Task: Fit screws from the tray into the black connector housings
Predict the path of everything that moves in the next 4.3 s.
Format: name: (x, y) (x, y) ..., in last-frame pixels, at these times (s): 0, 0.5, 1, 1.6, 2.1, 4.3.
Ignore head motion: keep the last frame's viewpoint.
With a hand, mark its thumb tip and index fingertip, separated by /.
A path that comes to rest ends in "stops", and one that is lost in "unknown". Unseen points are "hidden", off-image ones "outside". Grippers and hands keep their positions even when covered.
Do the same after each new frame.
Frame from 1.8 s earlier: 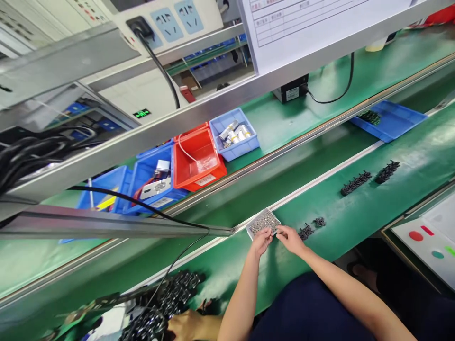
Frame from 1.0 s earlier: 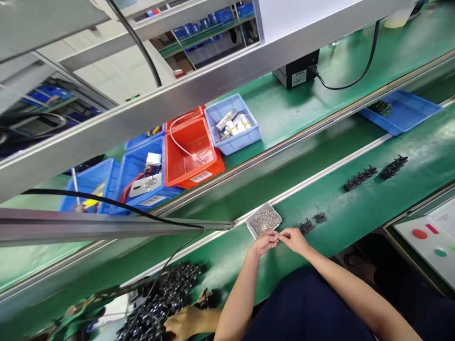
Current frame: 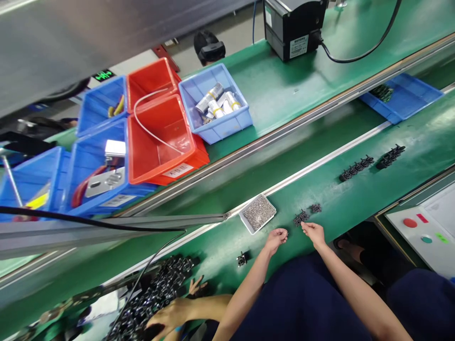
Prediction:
black connector housing: (315, 208) (315, 208) (315, 208) (315, 208) (315, 208) (306, 212)
left hand: (288, 232)/(287, 234) (296, 235)/(295, 236) (298, 243)/(297, 244) (294, 220)/(293, 221) (293, 220)/(294, 220) (299, 226)/(292, 223)
right hand: (302, 222)/(303, 226) (301, 222)/(304, 227) (298, 242)/(296, 244) (302, 217)/(300, 217) (301, 217)/(299, 218) (305, 224)/(301, 218)

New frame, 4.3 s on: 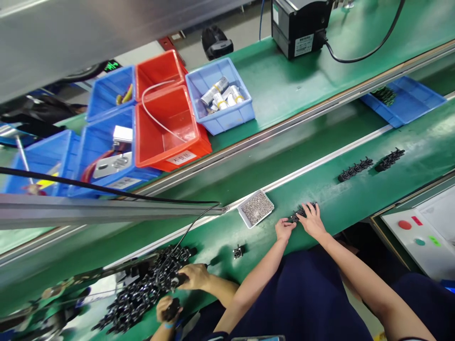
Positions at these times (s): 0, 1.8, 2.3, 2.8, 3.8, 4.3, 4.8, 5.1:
black connector housing: (294, 218) (302, 212) stops
black connector housing: (303, 210) (312, 207) stops

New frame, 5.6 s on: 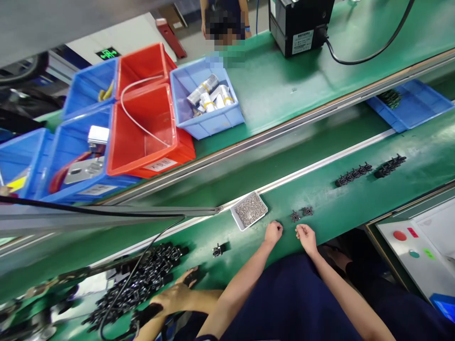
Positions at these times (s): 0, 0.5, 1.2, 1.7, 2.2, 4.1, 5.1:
black connector housing: (296, 215) (296, 215) (296, 215) (296, 216) (296, 216) hidden (280, 226)
left hand: (283, 228)/(284, 229) (281, 225)/(283, 227) (279, 222)/(283, 223) (292, 213)/(291, 209) (292, 214)/(291, 210) (280, 231)/(280, 225) (280, 230)/(281, 221)
right hand: (299, 226)/(298, 228) (297, 224)/(296, 223) (294, 224)/(303, 215) (295, 222)/(300, 217) (295, 222)/(300, 218) (256, 212)/(254, 211) (287, 225)/(281, 222)

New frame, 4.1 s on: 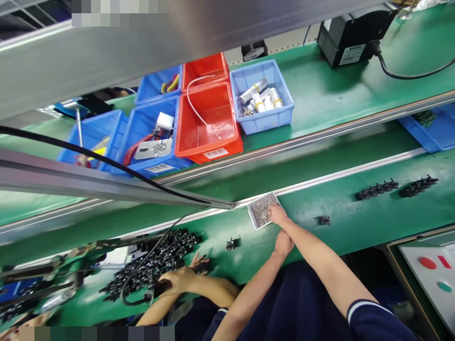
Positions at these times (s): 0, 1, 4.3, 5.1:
black connector housing: hidden (294, 231) (260, 242) (260, 242)
black connector housing: (323, 221) (323, 221) (323, 221) (313, 225)
left hand: (294, 236)/(295, 230) (294, 236)/(296, 226) (308, 243)/(305, 243) (303, 224)/(307, 222)
right hand: (272, 214)/(270, 212) (302, 231)/(295, 227) (317, 242)/(313, 241) (318, 231)/(314, 230)

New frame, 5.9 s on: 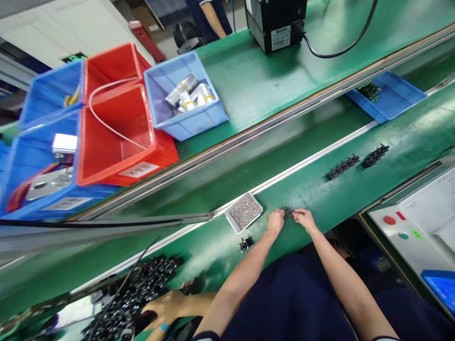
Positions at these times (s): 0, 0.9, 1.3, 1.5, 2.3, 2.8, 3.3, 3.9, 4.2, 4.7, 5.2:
black connector housing: (245, 244) (245, 244) (245, 244) (245, 244) (245, 244) (245, 244) (245, 244) (243, 244) (235, 249) (201, 264) hidden
black connector housing: (289, 213) (289, 212) (289, 212) (289, 211) (289, 211) (289, 213) (290, 214) (268, 230) (238, 248) (207, 258) hidden
left hand: (283, 214)/(287, 213) (291, 229)/(289, 224) (285, 214)/(283, 208) (285, 213)/(283, 207) (288, 213)/(286, 211) (288, 221)/(289, 207) (288, 219)/(289, 206) (245, 252)/(242, 238) (235, 256)/(236, 244) (229, 247)/(227, 239) (326, 194)/(325, 181)
right hand: (294, 212)/(294, 211) (291, 226)/(290, 229) (294, 207)/(294, 211) (293, 207)/(293, 212) (294, 206)/(293, 207) (292, 221)/(291, 222) (291, 218)/(295, 218) (275, 232)/(272, 223) (249, 247)/(248, 238) (254, 262)/(251, 255) (360, 170)/(352, 157)

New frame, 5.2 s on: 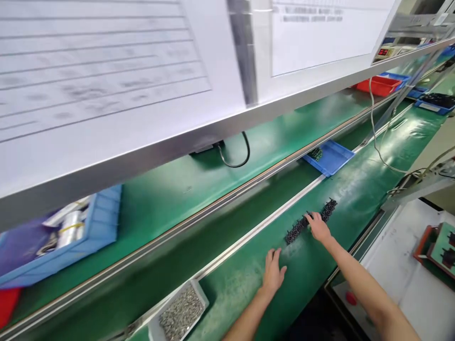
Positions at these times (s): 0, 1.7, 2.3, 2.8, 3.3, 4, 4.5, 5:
short row of black connector housings: (328, 209) (324, 215) (316, 225) (262, 270) hidden hidden hidden hidden
left hand: (283, 269)/(281, 250) (296, 250)/(293, 240) (315, 234)/(314, 223) unknown
right hand: (315, 230)/(306, 215) (334, 214)/(324, 200) (325, 224)/(315, 214) (270, 267)/(268, 249) unknown

